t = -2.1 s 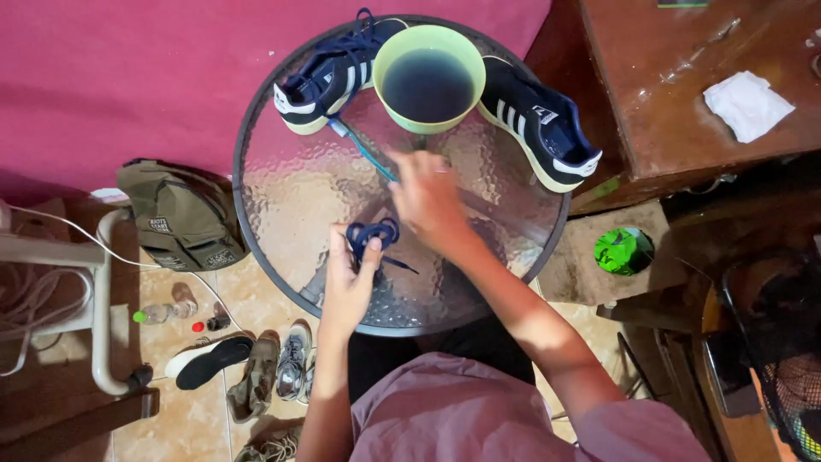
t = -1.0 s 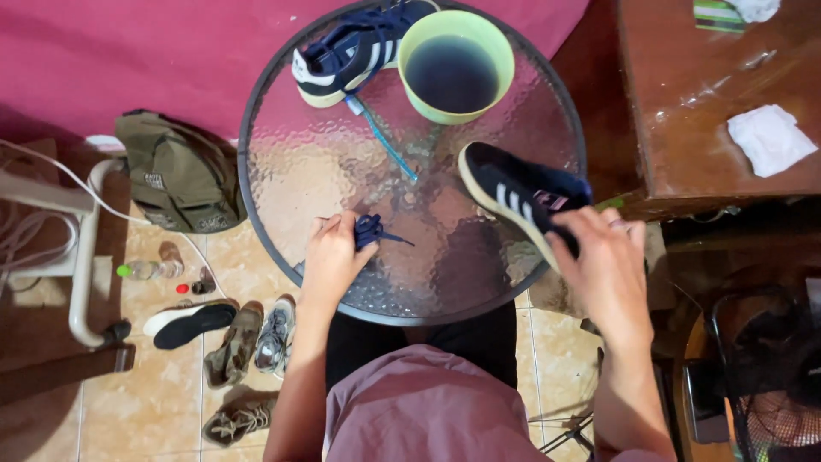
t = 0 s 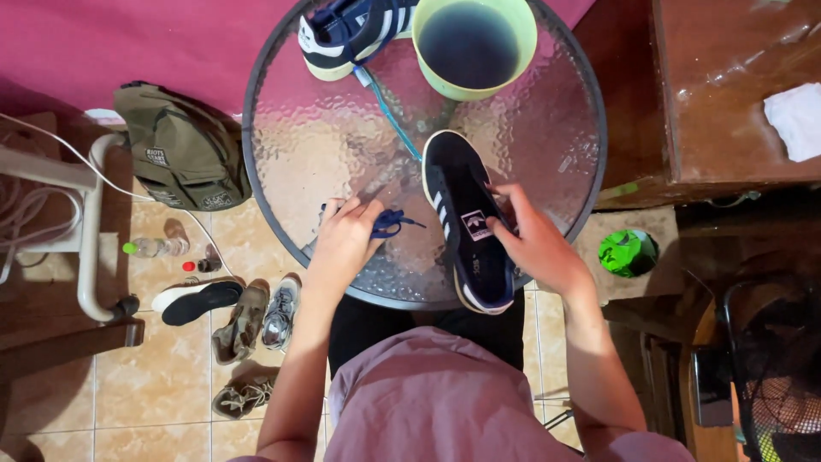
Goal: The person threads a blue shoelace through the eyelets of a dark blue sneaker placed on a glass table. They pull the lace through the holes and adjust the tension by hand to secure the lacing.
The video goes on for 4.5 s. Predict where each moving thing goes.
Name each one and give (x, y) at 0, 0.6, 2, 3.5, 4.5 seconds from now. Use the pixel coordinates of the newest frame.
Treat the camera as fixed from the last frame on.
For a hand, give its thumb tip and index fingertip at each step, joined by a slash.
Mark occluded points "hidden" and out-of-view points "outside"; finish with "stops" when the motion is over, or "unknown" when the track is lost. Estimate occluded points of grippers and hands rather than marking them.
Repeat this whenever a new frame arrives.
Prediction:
dark blue sneaker with white stripes: (466, 221) (444, 244) stops
blue shoelace: (386, 223) (354, 213) (385, 127) (380, 145) (350, 143)
left hand: (386, 237)/(380, 215) (375, 229)/(365, 211) (369, 113)/(368, 93) (288, 125)/(292, 118) (446, 190)/(429, 180)
right hand: (482, 224)/(488, 196) (445, 219)/(439, 191) (434, 176)/(422, 170) (538, 152)/(526, 145) (437, 161)/(429, 138)

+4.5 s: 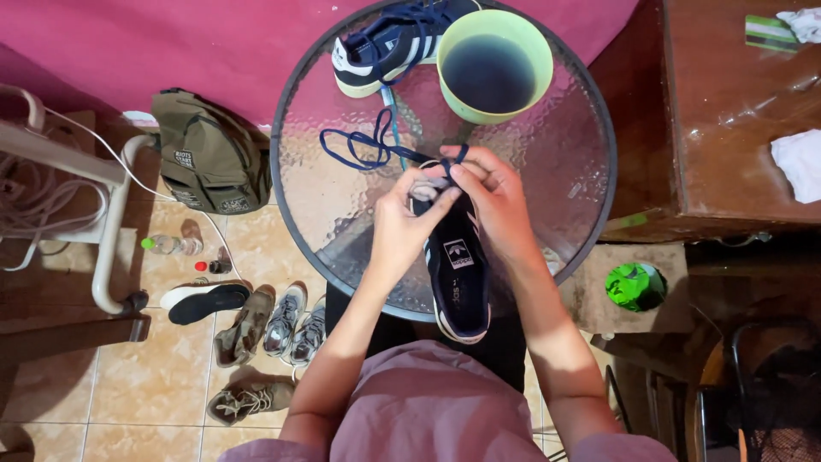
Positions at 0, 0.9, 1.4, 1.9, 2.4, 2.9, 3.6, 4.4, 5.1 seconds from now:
dark blue sneaker with white stripes: (455, 257) (455, 257) (455, 257) (455, 257) (452, 250) (421, 241) (367, 220) stops
blue shoelace: (372, 146) (376, 144) (378, 145) (378, 146) (388, 145) stops
left hand: (458, 195)/(442, 186) (460, 183)/(453, 171) (458, 184)/(451, 173) (449, 182)/(449, 174) (452, 239)/(426, 213) (405, 217)/(416, 198) (421, 233)/(412, 231) (415, 226)/(413, 228) (406, 236)/(408, 230)
right hand: (451, 169)/(445, 147) (458, 173)/(453, 167) (453, 172)/(451, 160) (452, 181)/(448, 171) (514, 139)/(517, 134) (473, 169)/(474, 164) (438, 237)/(439, 234) (428, 242)/(435, 243) (424, 235)/(429, 231)

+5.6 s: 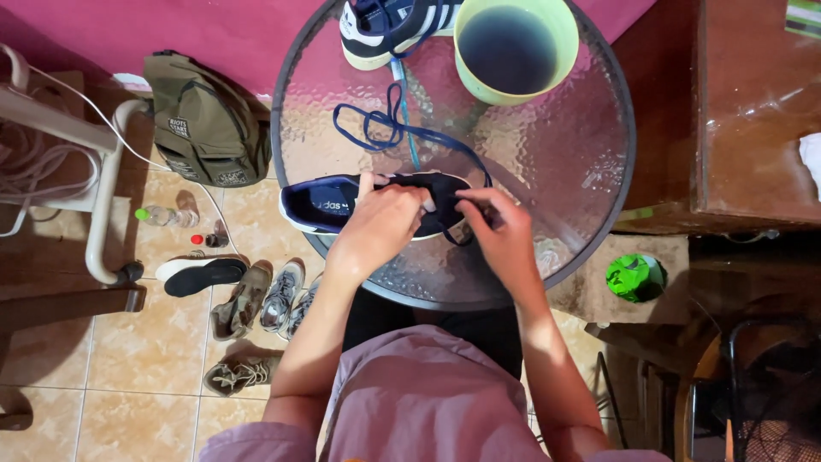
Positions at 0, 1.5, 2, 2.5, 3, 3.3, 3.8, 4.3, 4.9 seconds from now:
left hand: (418, 214)/(417, 214) (421, 215)/(419, 201) (417, 202)/(416, 193) (416, 179)/(413, 178) (430, 175)/(436, 173) (437, 176)/(441, 173) (436, 185)/(429, 185) (434, 190)/(431, 200) (421, 187)/(424, 197)
right hand: (459, 203)/(455, 195) (437, 179)/(440, 175) (435, 179)/(435, 177) (440, 197)/(448, 191) (427, 210)/(432, 210) (428, 209)/(433, 213) (429, 207)/(433, 207) (433, 208)/(439, 212) (437, 215)/(440, 211)

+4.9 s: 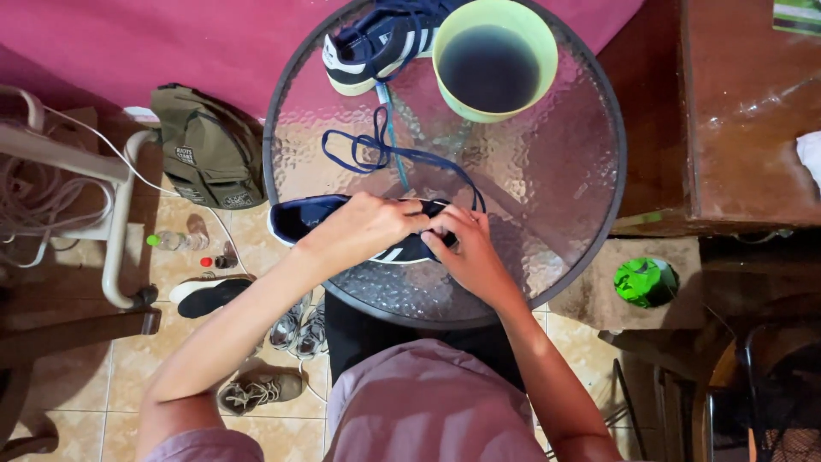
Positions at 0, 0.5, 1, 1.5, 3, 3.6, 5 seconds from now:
left hand: (404, 213)/(409, 222) (399, 234)/(393, 229) (397, 261)/(398, 253) (403, 237)/(393, 227) (403, 237)/(414, 227) (403, 235)/(399, 230) (411, 238)/(420, 223)
right hand: (424, 238)/(427, 234) (412, 232)/(422, 240) (407, 230)/(416, 239) (430, 220)/(423, 207) (428, 213)/(425, 200) stops

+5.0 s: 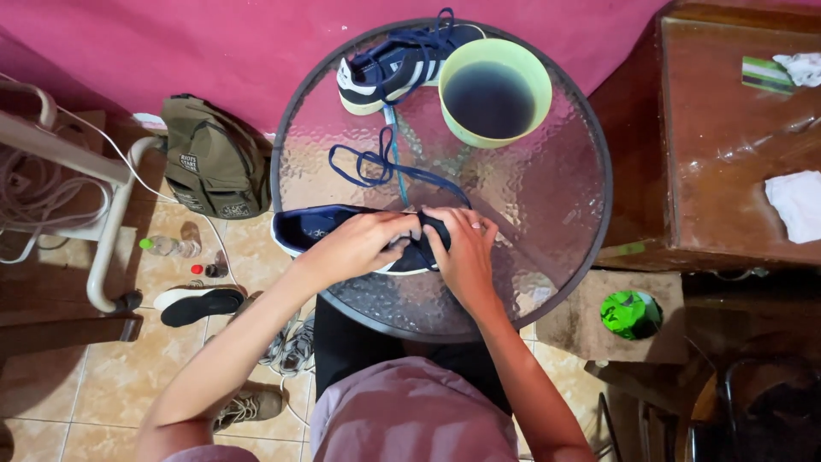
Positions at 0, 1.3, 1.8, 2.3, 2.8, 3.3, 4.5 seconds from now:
blue shoelace: (386, 166) (389, 169) (386, 168) (387, 168) (484, 196) (504, 215) (513, 195)
left hand: (408, 247)/(418, 233) (413, 247)/(412, 239) (404, 248)/(400, 231) (399, 240)/(388, 238) (410, 244)/(405, 240) (407, 245)/(406, 247) (404, 237)/(397, 238)
right hand: (424, 227)/(423, 211) (430, 230)/(429, 216) (459, 215)/(453, 203) (455, 182)/(459, 178) (553, 201)/(560, 177) (559, 209)/(539, 193) (501, 228)/(488, 191)

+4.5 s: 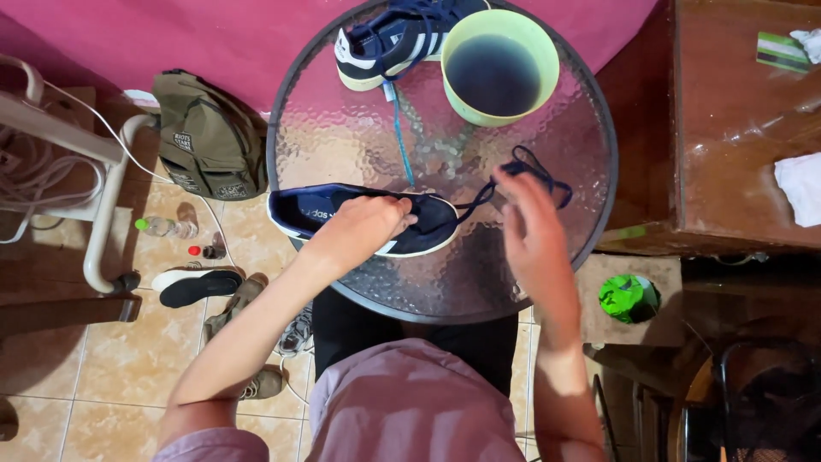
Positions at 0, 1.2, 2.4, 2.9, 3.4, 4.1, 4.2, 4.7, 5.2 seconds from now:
blue shoelace: (520, 176) (521, 186) (513, 187) (517, 191) (521, 192) (521, 193) (522, 193) (475, 185) (477, 184)
left hand: (408, 218)/(401, 219) (400, 218)/(393, 222) (346, 215)/(343, 222) (221, 197)/(217, 213) (299, 180)/(303, 193) (373, 218)/(355, 218) (368, 221)/(345, 224) (232, 205)/(209, 206) (389, 219)/(382, 197)
right hand: (509, 208)/(496, 171) (403, 243)/(421, 187) (412, 249)/(431, 224) (414, 249)/(431, 218) (409, 253)/(425, 225) (387, 250)/(432, 195) stops

